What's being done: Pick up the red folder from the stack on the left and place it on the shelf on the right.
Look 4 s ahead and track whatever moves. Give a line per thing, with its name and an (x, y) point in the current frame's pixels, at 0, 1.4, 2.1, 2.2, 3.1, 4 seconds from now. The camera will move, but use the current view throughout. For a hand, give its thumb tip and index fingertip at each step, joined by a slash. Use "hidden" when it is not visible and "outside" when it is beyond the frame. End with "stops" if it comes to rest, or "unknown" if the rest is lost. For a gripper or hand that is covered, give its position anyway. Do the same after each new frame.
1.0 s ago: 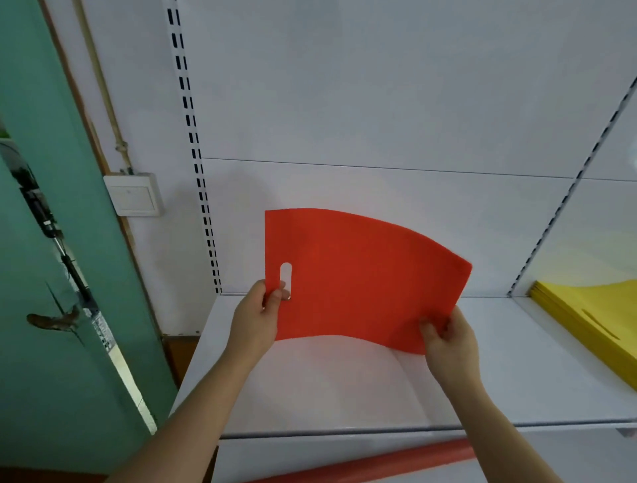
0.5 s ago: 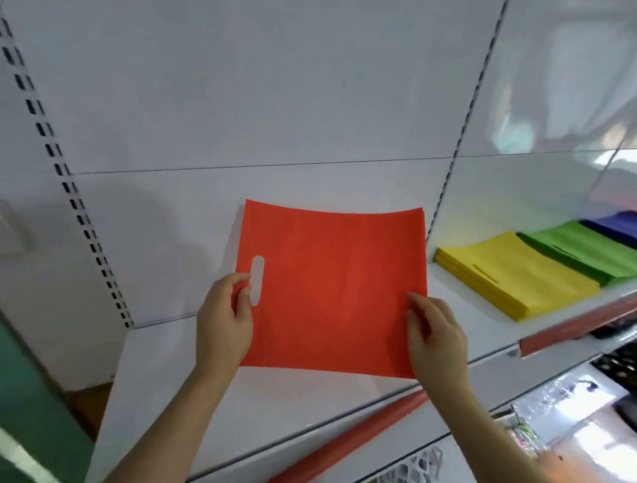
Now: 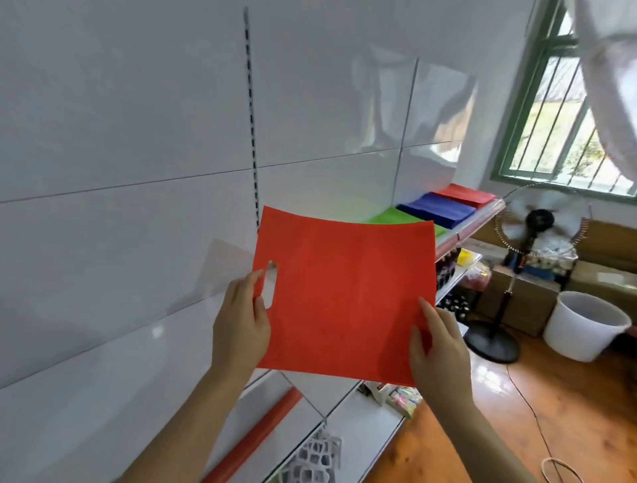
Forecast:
red flat bag with cut-out handle: (346, 299) (588, 238) (540, 204) (531, 198) (473, 196) (467, 198)
left hand: (256, 300)/(259, 273) (527, 230)/(529, 213) (499, 206)/(498, 192) (494, 201)/(492, 188) (459, 198)/(451, 196) (458, 196)/(448, 198)
right hand: (418, 332)/(421, 303) outside (578, 222)/(579, 209) (568, 214)/(569, 201) (489, 192)/(484, 187) (480, 193)/(475, 192)

